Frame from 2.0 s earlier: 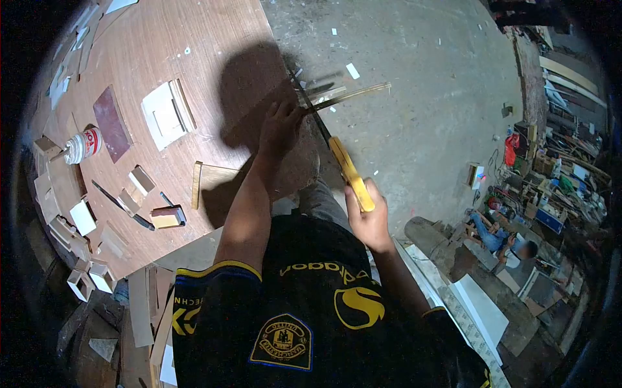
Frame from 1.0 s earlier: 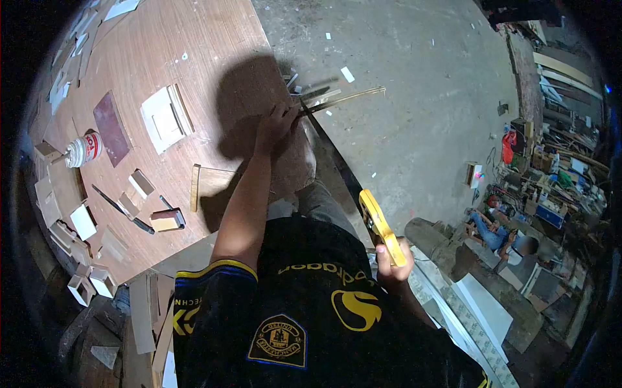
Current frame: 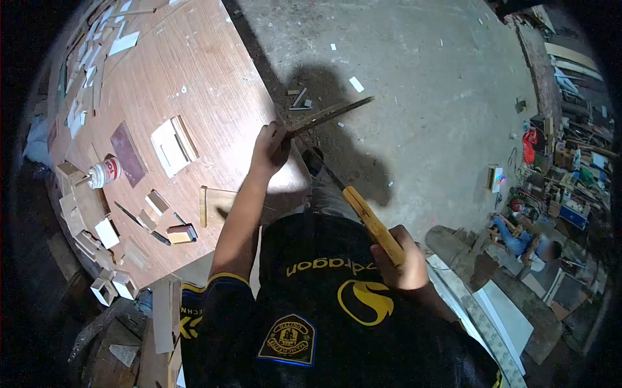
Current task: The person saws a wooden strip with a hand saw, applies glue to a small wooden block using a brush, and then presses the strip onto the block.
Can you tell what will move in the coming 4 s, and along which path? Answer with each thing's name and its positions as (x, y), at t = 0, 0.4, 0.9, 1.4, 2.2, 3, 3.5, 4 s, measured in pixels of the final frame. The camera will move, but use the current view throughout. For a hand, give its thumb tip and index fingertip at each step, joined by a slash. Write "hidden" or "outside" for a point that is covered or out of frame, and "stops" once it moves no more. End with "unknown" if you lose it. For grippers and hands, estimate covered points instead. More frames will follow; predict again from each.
hand saw with yellow handle: (352, 197) (341, 200) (341, 197) (339, 155) (309, 152) (303, 146) (307, 151) (307, 153)
left hand: (290, 140)/(286, 132) (280, 120)/(278, 115) (281, 122)/(272, 105) (280, 123)/(270, 105) (287, 125)/(275, 105) (285, 113)/(265, 97) (288, 114)/(267, 99) (289, 114)/(273, 109)
right hand: (373, 249)/(384, 239) (357, 259)/(368, 245) (356, 257)/(368, 250) (355, 205)/(360, 208) (317, 188)/(324, 191) (312, 187)/(322, 187) (313, 190)/(326, 193) (320, 198)/(329, 201)

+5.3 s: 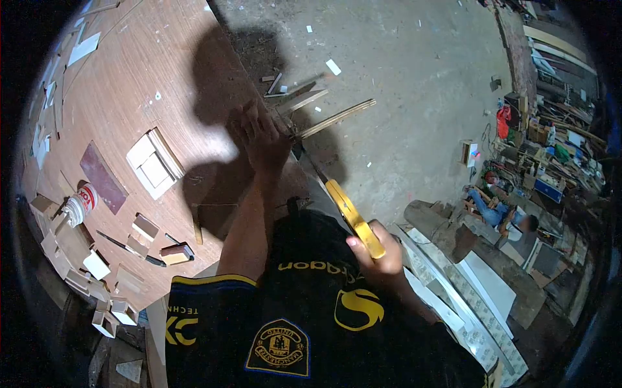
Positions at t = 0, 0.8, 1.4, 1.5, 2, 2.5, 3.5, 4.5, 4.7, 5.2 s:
hand saw with yellow handle: (333, 189) (340, 191) (327, 182) (331, 181) (323, 177) (330, 178) (329, 172) (324, 171) (327, 169) (331, 176)
left hand: (279, 119)/(265, 105) (278, 117)/(262, 107) (283, 118)/(262, 108) (282, 116)/(263, 109) (290, 120)/(263, 106) (285, 120)/(263, 108) (302, 124)/(261, 104) stops
right hand: (347, 240)/(360, 238) (353, 240)/(365, 238) (339, 234)/(352, 229) (342, 235)/(354, 226) (336, 229)/(347, 223) (340, 230)/(352, 225) (345, 220)/(358, 217) (342, 223)/(354, 222) (343, 217)/(356, 214) (345, 228)/(358, 221)

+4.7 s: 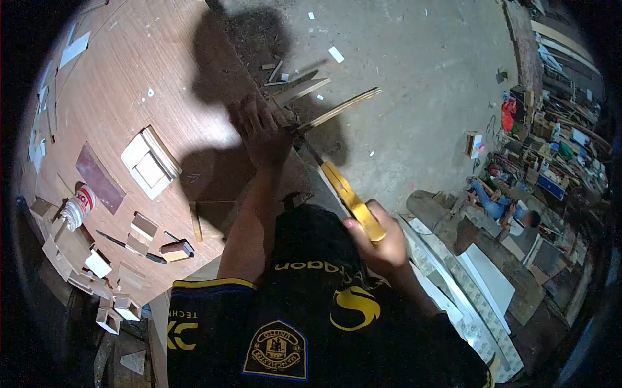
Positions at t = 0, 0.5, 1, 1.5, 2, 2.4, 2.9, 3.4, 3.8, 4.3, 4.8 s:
left hand: (298, 119)/(260, 98) (298, 118)/(255, 96) (301, 119)/(256, 96) (301, 119)/(260, 103) (292, 104)/(264, 107) (299, 118)/(259, 99) (301, 117)/(257, 96) (300, 115)/(259, 97) (304, 123)/(260, 98) (278, 113)/(261, 106) (297, 119)/(260, 100)
right hand: (345, 222)/(359, 218) (348, 234)/(361, 227) (336, 224)/(349, 213) (344, 230)/(359, 221) (347, 230)/(361, 222) (347, 229)/(361, 219) (343, 229)/(356, 217) (341, 218)/(353, 209) (343, 223)/(358, 216) (344, 220)/(359, 217) (352, 232)/(367, 224)

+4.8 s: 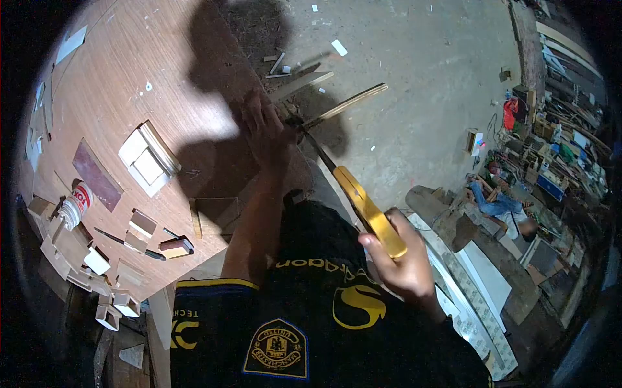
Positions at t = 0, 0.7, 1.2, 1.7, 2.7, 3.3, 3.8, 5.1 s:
hand saw with yellow handle: (342, 176) (331, 166) (340, 176) (328, 167) (336, 175) (334, 170) (330, 167) (332, 174)
left hand: (302, 115)/(263, 94) (303, 110)/(263, 92) (300, 112)/(262, 94) (279, 109)/(269, 99) (302, 114)/(267, 102) (280, 110)/(263, 97) (281, 109)/(261, 93) (277, 113)/(271, 105)
right hand: (359, 235)/(373, 227) (346, 220)/(360, 213) (355, 236)/(369, 224) (344, 223)/(359, 214) (355, 234)/(367, 224) (352, 222)/(362, 215) (345, 222)/(358, 215) (349, 230)/(362, 223)

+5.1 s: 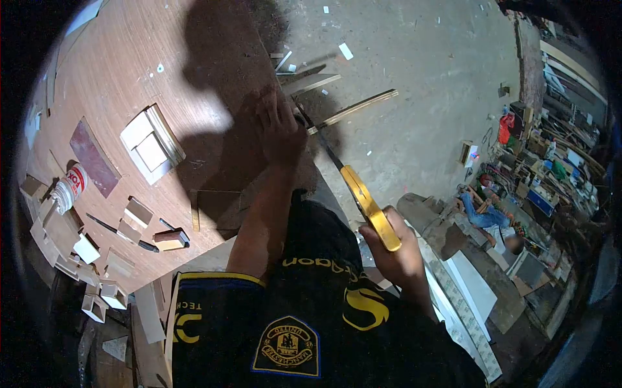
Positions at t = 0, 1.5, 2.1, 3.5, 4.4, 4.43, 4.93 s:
hand saw with yellow handle: (348, 175) (349, 176) (345, 174) (443, 188) (447, 179) (450, 170) (374, 107)
long wooden strip: (353, 110) (356, 109) (355, 109) (358, 142) (350, 116) stops
left hand: (291, 110)/(286, 102) (306, 110)/(279, 88) (296, 107)/(283, 99) (315, 150)/(316, 138) (298, 133)/(305, 121) stops
right hand: (361, 230)/(374, 224) (363, 232)/(375, 225) (356, 230)/(370, 222) (446, 234)/(444, 234) (440, 224)/(440, 218) (438, 212)/(439, 206) (355, 109)/(360, 114)

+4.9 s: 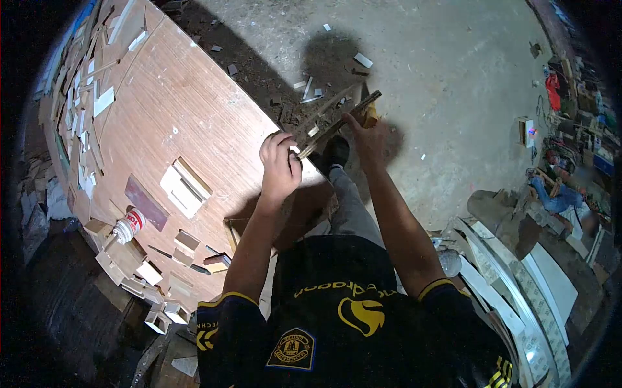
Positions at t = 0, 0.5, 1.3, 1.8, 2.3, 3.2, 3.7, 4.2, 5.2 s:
hand saw with yellow handle: (368, 107) (354, 82) (370, 78) (472, 190) (418, 240) (417, 260) (420, 240) (414, 230) (399, 204)
long wooden strip: (337, 125) (337, 117) (349, 112) (346, 109) (344, 112) (342, 112) (336, 108) (321, 73) (312, 122)
left hand: (293, 155)/(293, 141) (356, 79)/(347, 75) (370, 92)/(358, 92) (366, 84)/(358, 83) (367, 90)/(354, 91) (360, 88)/(356, 88) (365, 70)/(352, 81) (282, 21)/(307, 16) (312, 107)/(306, 108)
right hand: (345, 115)/(359, 118) (339, 109)/(349, 105) (365, 107)/(369, 105) (514, 269)/(505, 266) (478, 290)/(474, 271) (470, 327)/(469, 303) (477, 312)/(475, 286) unknown

